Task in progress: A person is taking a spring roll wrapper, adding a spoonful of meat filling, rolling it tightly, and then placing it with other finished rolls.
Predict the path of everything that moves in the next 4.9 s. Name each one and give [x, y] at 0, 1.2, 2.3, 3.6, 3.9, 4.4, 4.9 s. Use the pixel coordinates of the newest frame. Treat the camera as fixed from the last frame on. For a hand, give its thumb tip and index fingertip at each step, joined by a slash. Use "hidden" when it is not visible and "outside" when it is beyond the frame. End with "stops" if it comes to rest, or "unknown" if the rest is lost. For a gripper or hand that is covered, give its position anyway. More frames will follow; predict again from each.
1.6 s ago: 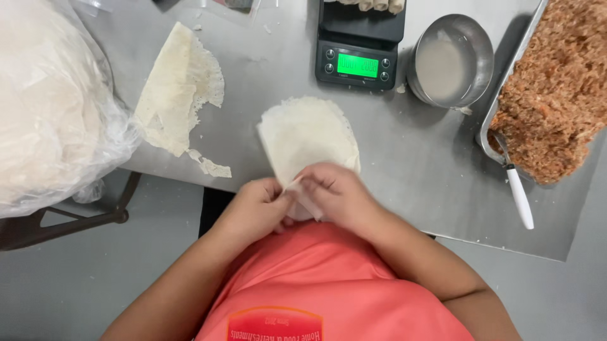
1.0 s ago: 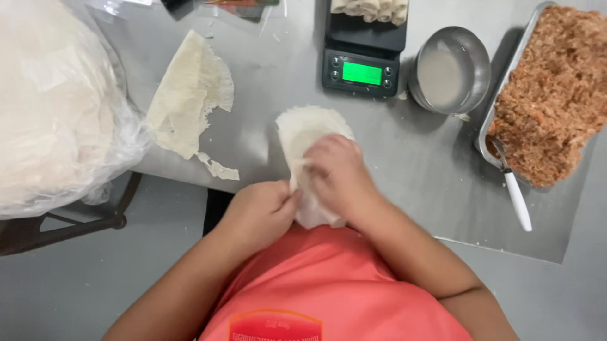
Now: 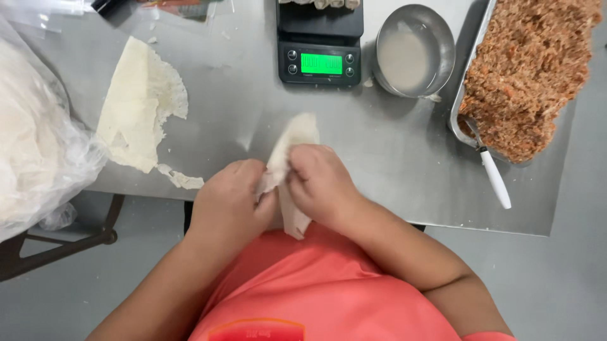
round white spring roll wrapper: [292, 175] [294, 170] [308, 169] [345, 199] [337, 164] [328, 147] [348, 181]
round white spring roll wrapper: [283, 175] [285, 177] [283, 176] [135, 120] stops
small torn wrapper strip: hidden hidden hidden hidden hidden [378, 150] [398, 159]
left hand: [271, 195]/[262, 182] [267, 157]/[264, 167] [265, 156]/[269, 161] [330, 229]/[334, 220] [302, 184]/[291, 159] [303, 209]/[322, 181] [325, 161]/[328, 162]
right hand: [291, 178]/[299, 180] [302, 167]/[306, 166] [344, 136]/[334, 146] [368, 234]/[374, 239] [361, 185]/[366, 165] [328, 226]/[331, 196] [400, 177]/[397, 172]

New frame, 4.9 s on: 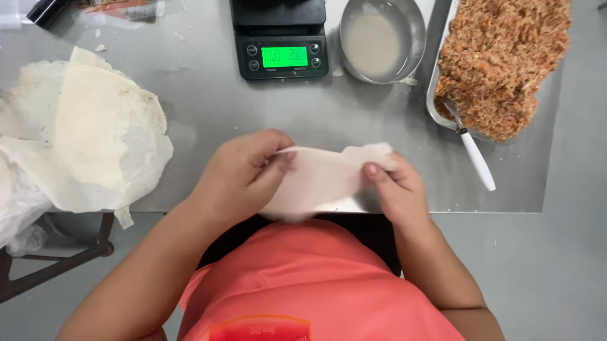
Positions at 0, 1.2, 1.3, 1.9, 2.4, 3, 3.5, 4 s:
round white spring roll wrapper: [321, 180] [300, 164] [302, 161] [305, 161] [304, 154] [304, 159] [332, 228] [298, 142]
small torn wrapper strip: [372, 152] [343, 106] [349, 106] [378, 103] [171, 136] stops
left hand: [289, 163]/[294, 163] [328, 182]/[320, 150] [331, 185]/[329, 134] [329, 188]/[330, 135] [293, 211]/[310, 182] [295, 218]/[311, 199] [312, 225]/[317, 216] [326, 189]/[331, 143]
right hand: [377, 169]/[374, 164] [350, 142]/[348, 119] [339, 125]/[336, 115] [385, 116]/[388, 119] [267, 167]/[257, 134] [371, 184]/[389, 142] [366, 245]/[370, 245] [347, 203]/[350, 168]

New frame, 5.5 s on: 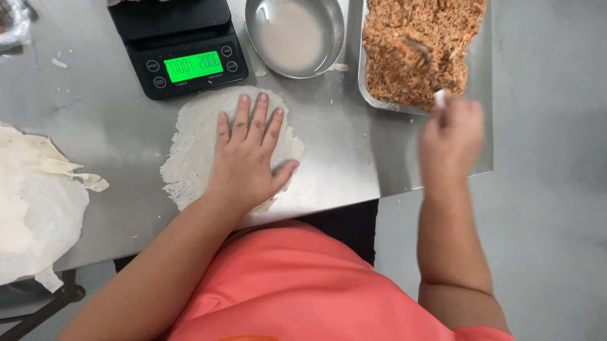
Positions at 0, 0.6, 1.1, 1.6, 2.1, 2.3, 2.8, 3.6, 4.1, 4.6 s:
white-handled fork: [438, 93] [417, 70] [454, 115] [420, 126] [440, 106] [434, 111] [302, 176] [440, 112] [307, 180] [408, 119]
forkful of meat filling: hidden hidden hidden hidden [390, 89] [389, 93] [246, 173] stops
left hand: [297, 169]/[282, 116] [298, 169]/[282, 116] [300, 182]/[296, 141] [302, 188]/[302, 146] [305, 187]/[300, 143] [299, 236]/[293, 187] [274, 265]/[282, 226] [242, 225]/[241, 221] [252, 239]/[250, 230] [248, 222]/[246, 222]
right hand: [442, 117]/[447, 98] [432, 82]/[425, 84] [462, 126]/[463, 125] [423, 139]/[424, 143] [443, 113]/[452, 125] [442, 121]/[457, 137] [308, 184]/[314, 185] [450, 123]/[454, 136] [319, 194]/[321, 186] [351, 147]/[364, 135]

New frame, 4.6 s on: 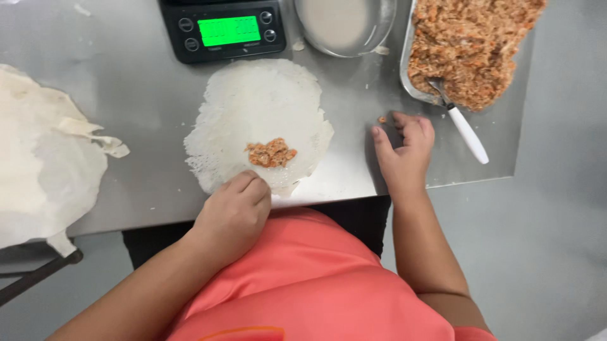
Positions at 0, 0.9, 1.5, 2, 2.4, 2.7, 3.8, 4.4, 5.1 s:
round white spring roll wrapper: [260, 127] [256, 121] [262, 119] [263, 118] [262, 120] [262, 125] [268, 139] [249, 142] [248, 142]
forkful of meat filling: [270, 153] [267, 142] [265, 134] [268, 135] [267, 138] [268, 144] hidden hidden hidden
left hand: [267, 204]/[263, 203] [280, 199]/[289, 169] [229, 141]/[210, 138] [224, 162]/[235, 143] [223, 163]/[234, 142] [240, 164]/[238, 163] [258, 192]/[269, 173] [260, 194]/[269, 176] [261, 192]/[265, 176]
right hand: [379, 135]/[395, 124] [300, 154]/[303, 151] [298, 134]/[306, 123] [320, 149]/[312, 132] [304, 155]/[298, 134] [298, 160]/[296, 145] [292, 186]/[283, 173] [267, 171]/[238, 140] [258, 193]/[230, 129]

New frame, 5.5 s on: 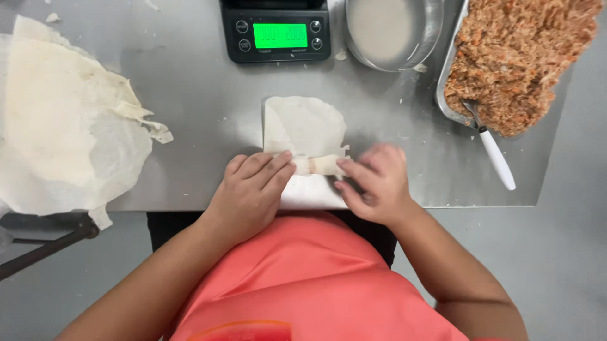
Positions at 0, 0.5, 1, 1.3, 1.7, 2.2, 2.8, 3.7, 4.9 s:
round white spring roll wrapper: [303, 144] [287, 139] [288, 142] [289, 140] [290, 140] [293, 140] [291, 137] [289, 140] [294, 111]
left hand: [281, 191]/[295, 172] [289, 195]/[292, 181] [294, 193]/[296, 184] [294, 190]/[300, 176] [295, 188]/[300, 168] [296, 188]/[301, 169] [287, 177]/[298, 171] [294, 190]/[294, 170] [286, 140]/[289, 132]
right hand: [337, 192]/[337, 168] [299, 203]/[301, 171] [318, 192]/[300, 138] [310, 200]/[298, 137] [309, 201]/[308, 134] [303, 204]/[297, 131] [322, 174]/[355, 83] [301, 190]/[282, 104] [306, 152]/[302, 132]

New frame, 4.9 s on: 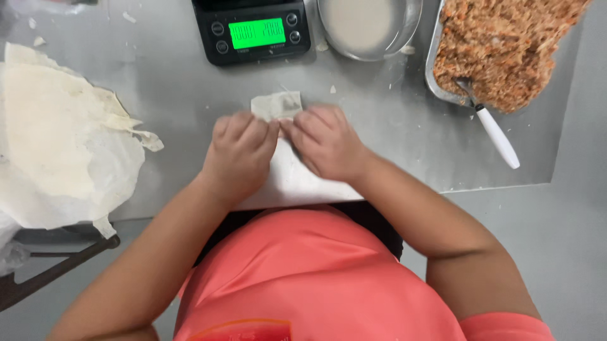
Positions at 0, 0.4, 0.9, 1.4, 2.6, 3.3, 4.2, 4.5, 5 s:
round white spring roll wrapper: [278, 114] [282, 124] [280, 125] [280, 125] [282, 117] [287, 160] hidden hidden hidden
round white spring roll wrapper: [62, 146] [62, 146] [62, 146] [62, 146] [62, 146] [62, 146] [42, 151] [298, 201] [311, 154]
left hand: [273, 143]/[276, 134] [273, 149]/[276, 132] [270, 150]/[279, 139] [270, 148]/[275, 140] [265, 129]/[269, 126] [267, 174]/[271, 159] [121, 153]/[115, 153] [246, 208]/[237, 213] [274, 210]/[300, 184]
right hand: [293, 153]/[288, 134] [295, 158]/[300, 128] [299, 160]/[295, 124] [293, 168]/[297, 135] [299, 124]/[302, 119] [302, 177]/[295, 151] [289, 214]/[272, 198] [307, 182]/[309, 148] [335, 216]/[333, 195]

